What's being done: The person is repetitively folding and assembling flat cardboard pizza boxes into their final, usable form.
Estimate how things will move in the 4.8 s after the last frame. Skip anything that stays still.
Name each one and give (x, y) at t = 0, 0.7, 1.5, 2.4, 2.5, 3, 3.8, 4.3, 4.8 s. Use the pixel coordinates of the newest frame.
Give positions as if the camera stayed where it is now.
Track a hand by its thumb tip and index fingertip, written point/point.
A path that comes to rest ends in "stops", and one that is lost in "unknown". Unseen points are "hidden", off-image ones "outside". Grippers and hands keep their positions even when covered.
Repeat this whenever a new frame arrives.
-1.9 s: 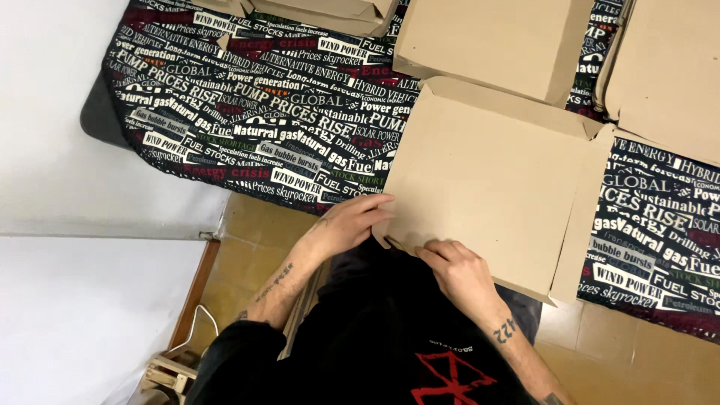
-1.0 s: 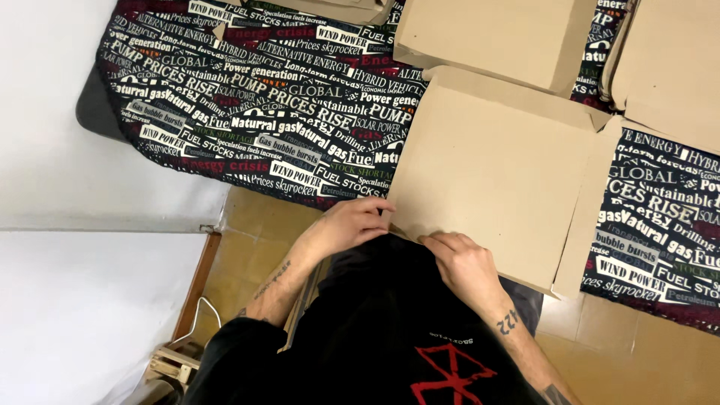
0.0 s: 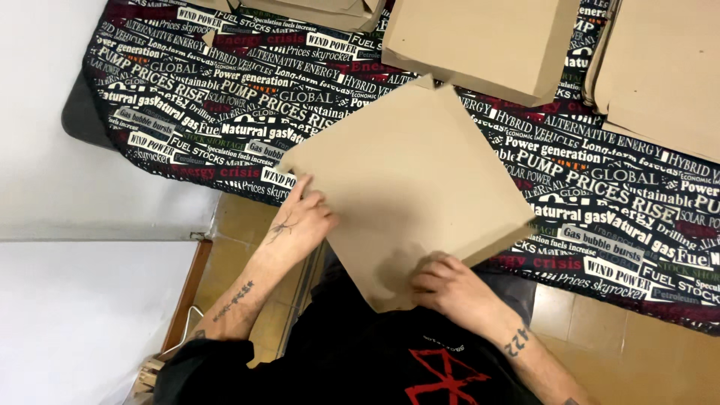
brown cardboard pizza box base: (407, 191) (479, 169) (487, 169) (412, 195) (404, 186) (446, 163) (455, 160) (459, 159) (470, 160)
left hand: (318, 214)/(324, 230) (400, 281)/(404, 226) (394, 235)/(393, 235) (320, 223)/(343, 208) (308, 224)/(318, 214) (401, 255)/(401, 240) (384, 249)/(383, 245) (384, 241)/(381, 235) (373, 228)/(368, 219)
right hand: (417, 308)/(410, 297) (432, 251)/(428, 244) (437, 248)/(430, 244) (417, 311)/(409, 302) (448, 284)/(437, 283) (422, 252)/(413, 245) (425, 245)/(415, 244) (423, 247)/(413, 246) (425, 243)/(412, 239)

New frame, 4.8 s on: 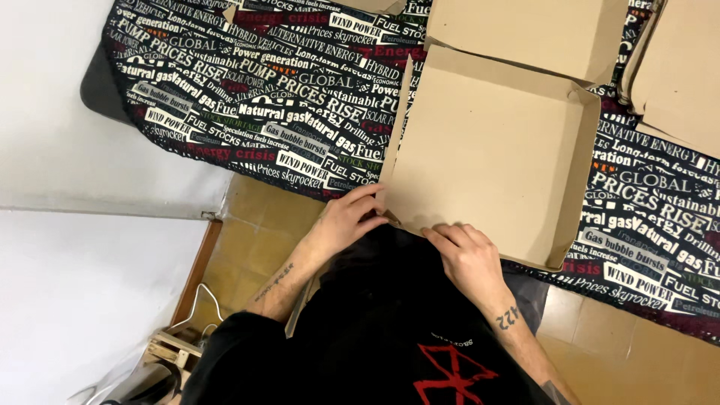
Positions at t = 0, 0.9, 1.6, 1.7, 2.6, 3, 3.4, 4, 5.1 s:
brown cardboard pizza box base: (492, 155) (479, 156) (475, 157) (475, 157) (475, 157) (475, 157) (475, 157) (475, 157) hidden
brown cardboard pizza box lid: (526, 29) (526, 29) (526, 29) outside outside (531, 104) (488, 151) (481, 158) (480, 161)
left hand: (386, 220)/(382, 211) (385, 185)/(375, 158) (401, 48)/(393, 48) (427, 12)/(411, 21) outside/(410, 8) (417, 68)/(418, 22) (392, 107)/(408, 74) (389, 109)/(410, 77) (374, 203)/(364, 213)
right hand: (438, 238)/(426, 234) (426, 239)/(413, 237) (617, 66)/(632, 61) (618, 44)/(638, 42) (648, 30)/(643, 40) (605, 91)/(606, 72) (577, 156)/(583, 112) (586, 171)/(581, 121) (554, 255)/(541, 258)

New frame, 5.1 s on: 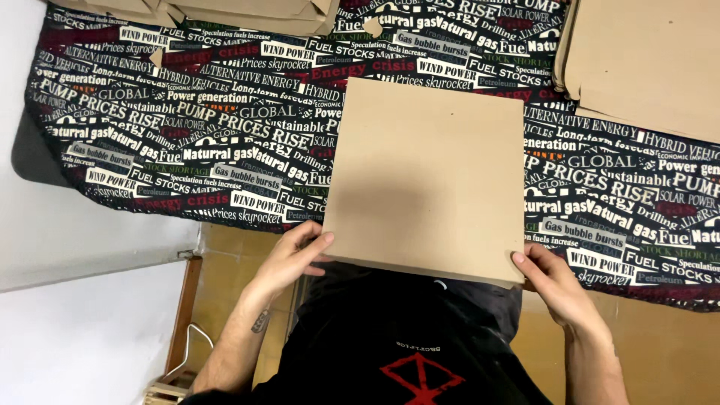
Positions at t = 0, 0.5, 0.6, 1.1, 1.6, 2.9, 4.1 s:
brown cardboard pizza box lid: (429, 175) (426, 173) (423, 173) (427, 168) (427, 167) (411, 141) (416, 234)
left hand: (330, 236)/(323, 247) (334, 246)/(326, 235) (334, 245)/(326, 232) (340, 219)/(336, 200) (340, 211)/(336, 195) (348, 258)/(300, 173) (321, 210)/(321, 198)
right hand: (517, 255)/(506, 257) (507, 257)/(508, 241) (503, 255)/(514, 234) (514, 241)/(510, 241) (509, 210)/(506, 216) (489, 222)/(507, 200) (494, 105)/(468, 96)

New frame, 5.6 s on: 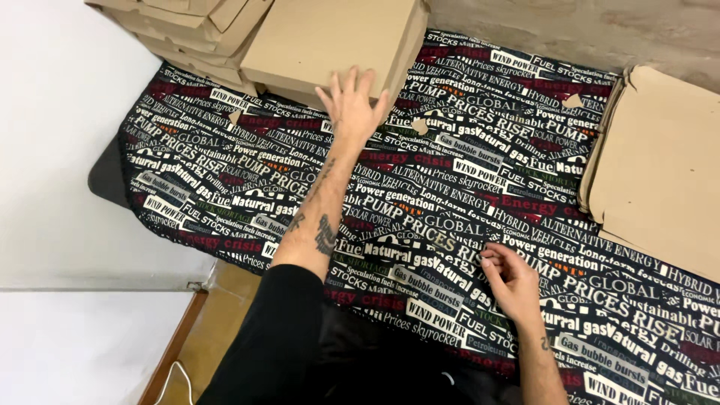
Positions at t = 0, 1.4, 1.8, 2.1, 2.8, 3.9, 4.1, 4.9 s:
brown cardboard pizza box lid: (335, 39) (323, 25) stops
brown cardboard box blank with corner tabs: (669, 169) (669, 169) (687, 177) (702, 165) (488, 220) (481, 219) (482, 222) (435, 224)
left hand: (388, 90)/(373, 71) (609, 234)/(610, 219) (636, 230)/(629, 225) (658, 205)/(664, 207) (398, 246)/(410, 224) (397, 308)/(391, 309) (407, 308)/(404, 308) (348, 278)/(350, 270)
right hand: (485, 262)/(483, 246) (557, 315)/(558, 302) (559, 316)/(557, 303) (560, 316)/(559, 303) (500, 320)/(488, 306) (428, 315)/(428, 310) (422, 314)/(423, 311) (484, 328)/(476, 337)

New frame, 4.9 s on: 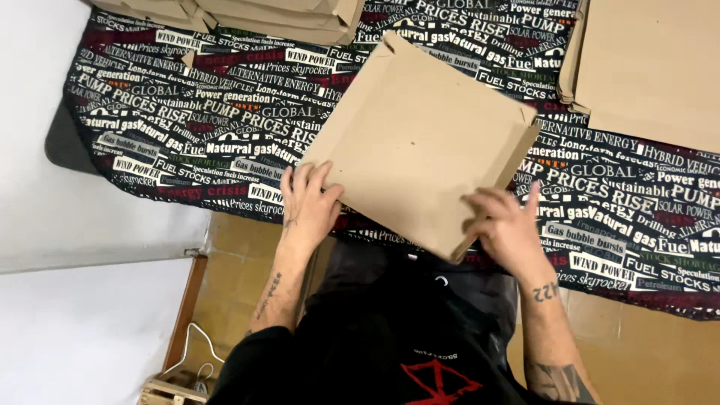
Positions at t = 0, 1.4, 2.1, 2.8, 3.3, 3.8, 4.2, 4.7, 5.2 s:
brown cardboard box blank with corner tabs: (419, 144) (448, 145) (435, 139) (441, 136) (447, 136) (426, 150) (426, 128) (437, 141) (454, 137)
left hand: (337, 200)/(338, 192) (390, 250)/(383, 207) (382, 232)/(379, 224) (377, 226)/(372, 224) (388, 227)/(380, 225) (360, 229)/(355, 185) (380, 220)/(372, 216) (368, 230)/(366, 205) (360, 223)/(363, 202)
right hand: (475, 224)/(468, 235) (418, 233)/(409, 232) (427, 229)/(428, 198) (417, 225)/(409, 222) (416, 227)/(408, 225) (426, 247)/(424, 257) (459, 210)/(456, 187) (412, 229)/(407, 225) (576, 177)/(583, 165)

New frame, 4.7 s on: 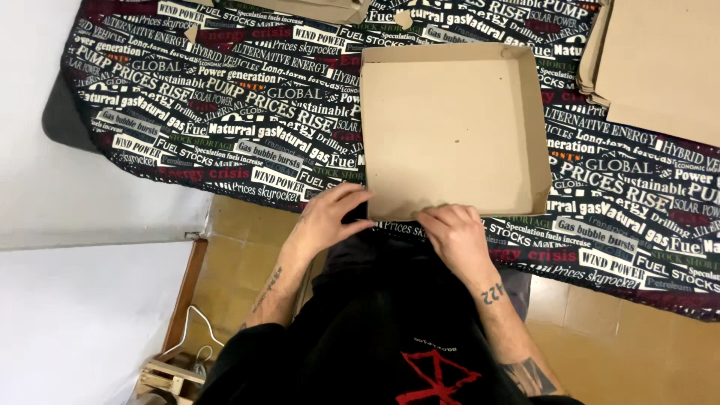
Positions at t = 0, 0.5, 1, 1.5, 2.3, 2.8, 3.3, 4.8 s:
brown cardboard box blank with corner tabs: (453, 133) (498, 127) (511, 128) (504, 62) (486, 2) stops
flat brown cardboard box blank: (666, 62) (666, 62) (666, 62) outside (637, 191) (456, 206) (450, 169) (472, 169)
left hand: (375, 222)/(374, 197) (367, 214)/(370, 193) (395, 206)/(368, 195) (401, 131)/(377, 115) (425, 148)/(450, 115) (332, 192)/(337, 185) (388, 248)/(388, 244) (393, 245)/(389, 242)
right hand: (420, 223)/(415, 218) (591, 176)/(599, 164) (660, 140)/(653, 129) (672, 141)/(665, 122) (513, 257)/(500, 249) (455, 305)/(454, 308) (415, 267)/(414, 239) (425, 247)/(420, 245)

